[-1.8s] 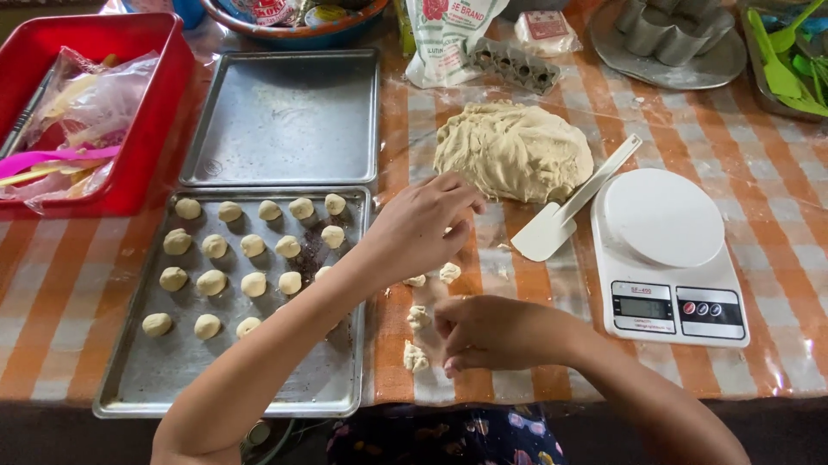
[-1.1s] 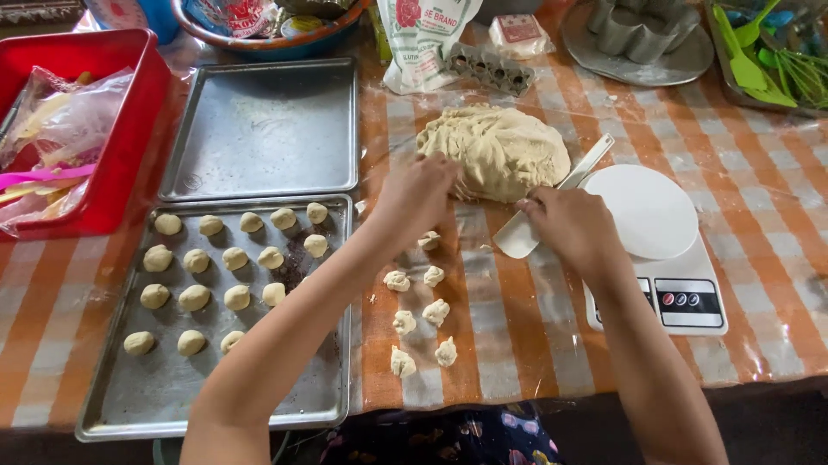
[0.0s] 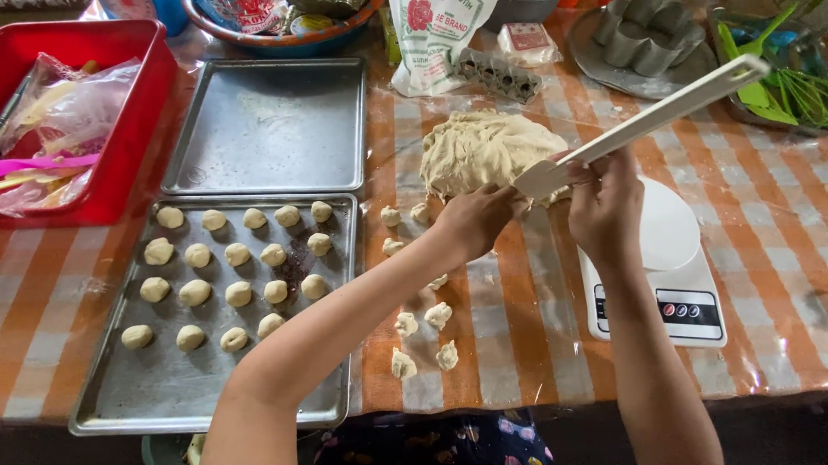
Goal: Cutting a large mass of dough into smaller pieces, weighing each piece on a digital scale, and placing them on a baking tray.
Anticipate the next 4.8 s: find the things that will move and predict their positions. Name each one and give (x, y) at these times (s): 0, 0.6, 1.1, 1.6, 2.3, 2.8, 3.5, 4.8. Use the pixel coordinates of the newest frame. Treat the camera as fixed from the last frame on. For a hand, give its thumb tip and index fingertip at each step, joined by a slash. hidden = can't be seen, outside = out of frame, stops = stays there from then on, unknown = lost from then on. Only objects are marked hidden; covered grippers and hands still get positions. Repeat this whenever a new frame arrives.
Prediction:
white plastic spatula: (627, 132) (609, 151) (585, 130) (592, 138) (610, 139) (572, 139) (583, 143) (581, 178)
left hand: (489, 222)/(502, 219) (489, 217)/(497, 219) (512, 225)/(525, 225) (514, 216)/(521, 218) (508, 215)/(513, 216) (483, 223)/(499, 224) (477, 239)/(496, 233) (500, 219)/(513, 200)
right hand: (574, 156)/(585, 141) (553, 169)/(560, 177) (548, 167)/(554, 157) (564, 169)/(561, 171) (562, 171)/(564, 164) (542, 170)/(540, 164) (549, 174)/(544, 168) (574, 185)/(584, 166)

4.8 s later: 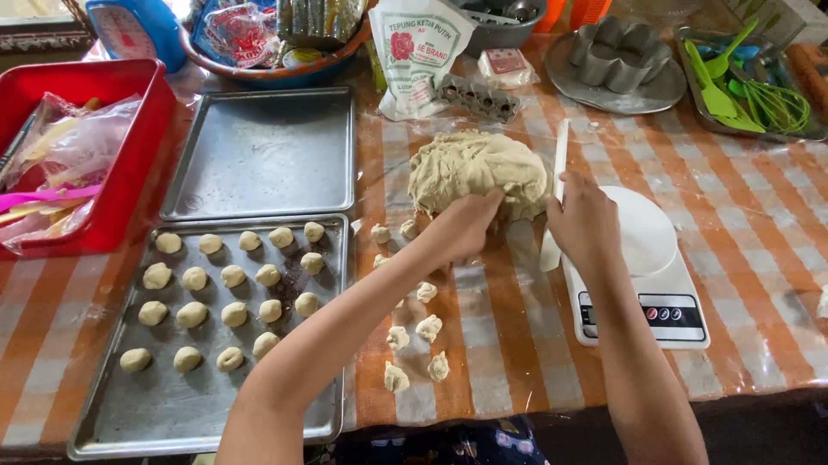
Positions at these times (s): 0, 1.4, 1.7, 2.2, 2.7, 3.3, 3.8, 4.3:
small dough piece: hidden (620, 222) (620, 222) (620, 222) (544, 252) (452, 287) stops
left hand: (486, 233)/(497, 215) (453, 228)/(464, 217) (449, 227)/(464, 218) (452, 228)/(463, 217) (447, 222)/(458, 211) (439, 213)/(454, 200) (447, 212)/(457, 204) (423, 201)/(430, 194)
right hand: (553, 198)/(561, 181) (653, 169)/(641, 185) (662, 168)/(664, 203) (626, 201)/(630, 194) (543, 249)/(538, 229) (470, 282)/(461, 272) (538, 212)/(550, 201) (553, 222)/(559, 213)

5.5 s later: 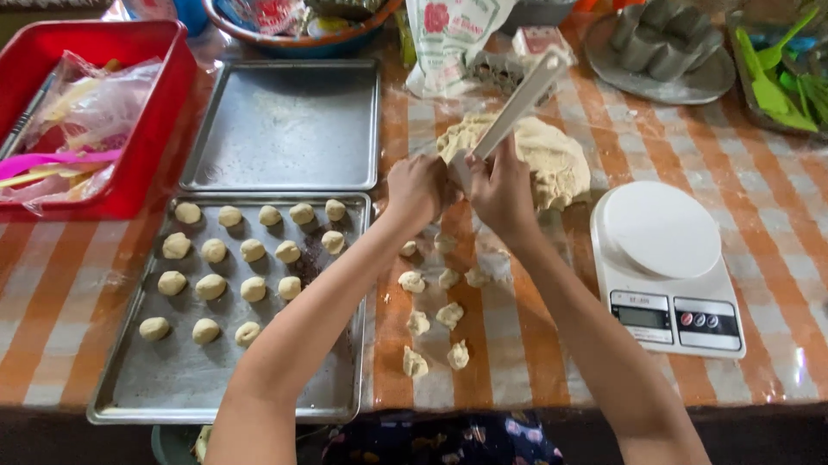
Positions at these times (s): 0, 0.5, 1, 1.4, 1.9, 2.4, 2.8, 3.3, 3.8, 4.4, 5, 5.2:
white plastic spatula: (505, 119) (497, 117) (527, 130) (497, 116) (520, 124) (641, 145) (590, 206) stops
small dough piece: hidden hidden hidden hidden hidden hidden hidden hidden (658, 219) (651, 222) (652, 218) (607, 247)
left hand: (451, 192)/(441, 191) (451, 194)/(441, 195) (439, 187)/(437, 185) (449, 185)/(442, 186) (445, 186)/(438, 187) (475, 190)/(467, 172) (512, 196)/(507, 181) (517, 201)/(530, 175) (502, 204)/(516, 178) (463, 207)/(474, 187) stops
right hand: (472, 161)/(481, 140) (479, 171)/(497, 129) (476, 160)/(490, 144) (478, 170)/(491, 120) (470, 172)/(491, 137) (601, 196)/(662, 118) (567, 163)/(560, 165) (614, 192)/(597, 194) (649, 219)/(659, 216) (709, 197)/(681, 196) (644, 229)/(648, 207) (625, 229)/(620, 222)

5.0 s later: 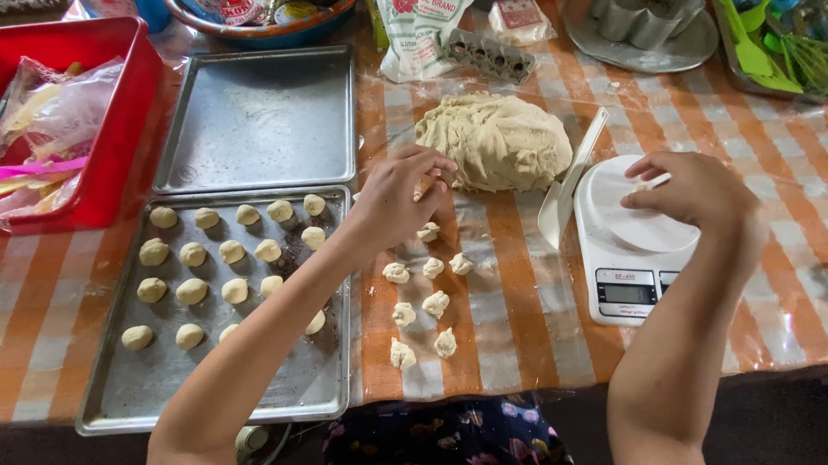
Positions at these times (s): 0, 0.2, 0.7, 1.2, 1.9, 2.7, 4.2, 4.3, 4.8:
white plastic spatula: (571, 181) (571, 181) (571, 181) (574, 178) (572, 155) (524, 89) (538, 109) (528, 116) (531, 103)
small dough piece: (638, 192) (593, 225) (469, 314) stops
left hand: (443, 190)/(455, 173) (440, 188)/(453, 174) (434, 185)/(448, 171) (447, 182)/(451, 178) (434, 184)/(441, 191) (441, 183)/(443, 184) (452, 211)/(464, 204) (448, 214)/(459, 209) (452, 212)/(448, 201)
right hand: (630, 204)/(633, 181) (609, 206)/(605, 199) (469, 336)/(458, 309) (542, 196)/(567, 177) (589, 197)/(589, 179) (474, 172)/(475, 151) (481, 149)/(491, 149) (467, 148)/(475, 151) (489, 154)/(501, 152)

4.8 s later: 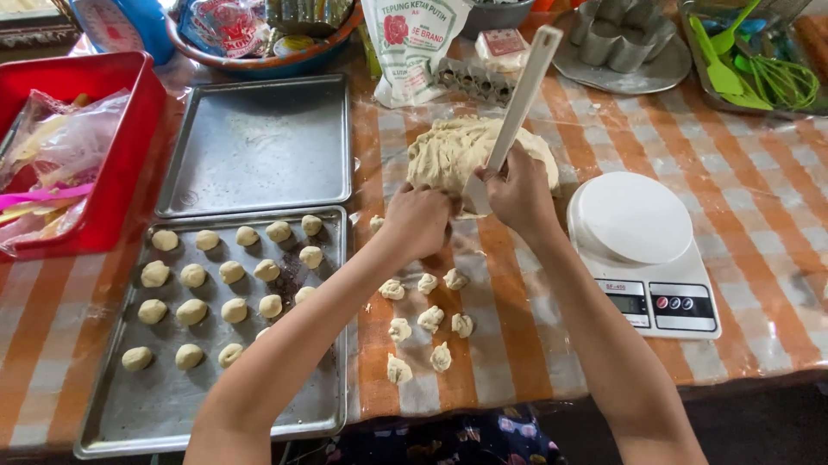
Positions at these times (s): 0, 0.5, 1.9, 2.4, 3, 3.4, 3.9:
white plastic spatula: (511, 123) (523, 129) (560, 192) stops
small dough piece: hidden hidden hidden (508, 195) (649, 215) (636, 215) (639, 210)
left hand: (443, 227)/(440, 216) (447, 216)/(444, 217) (483, 205)/(478, 186) (507, 216)/(489, 187) (473, 190)/(459, 178) (466, 192)/(453, 189) (465, 190)/(453, 187)
right hand: (476, 170)/(487, 168) (477, 165)/(489, 169) (527, 171)/(523, 155) (521, 197)/(518, 191) (654, 176)/(634, 194) (636, 212)/(638, 203) (706, 182)/(666, 171)

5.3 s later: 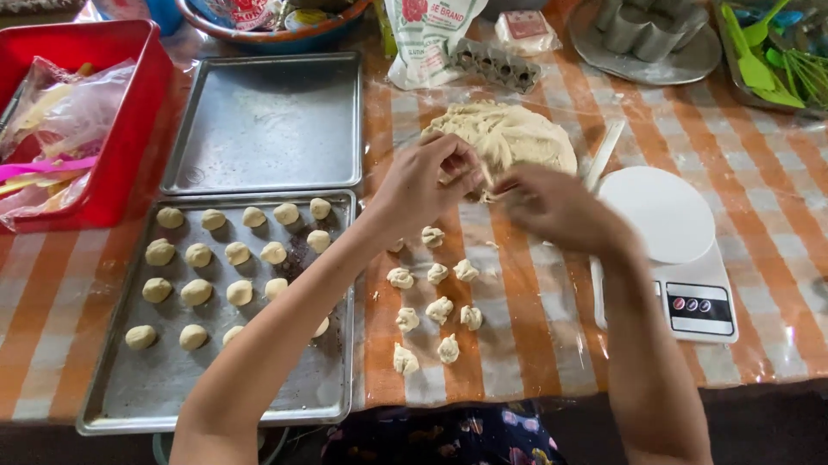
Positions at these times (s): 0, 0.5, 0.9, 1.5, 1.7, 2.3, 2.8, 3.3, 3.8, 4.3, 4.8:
white plastic spatula: (593, 174) (593, 174) (588, 179) (663, 83) (566, 132) (531, 98) (482, 116) (489, 121) (518, 114) (505, 116) (518, 106)
small dough piece: (492, 195) (461, 236) stops
left hand: (474, 179)/(470, 166) (454, 172)/(452, 159) (439, 168)/(439, 159) (456, 190)/(433, 181) (447, 181)/(433, 177) (440, 187)/(431, 181) (436, 180)/(433, 177) (432, 184)/(428, 183) (436, 179)/(436, 174) (420, 176)/(416, 177) (428, 178)/(424, 174)
right hand: (510, 213)/(498, 195) (470, 231)/(461, 223) (576, 185)/(598, 153) (586, 126)/(589, 116) (507, 151)/(511, 147) (480, 135)/(486, 129) (456, 151)/(459, 146) (468, 161)/(467, 159) (462, 150)/(463, 144) (464, 149)/(463, 145) (471, 151)/(472, 144)

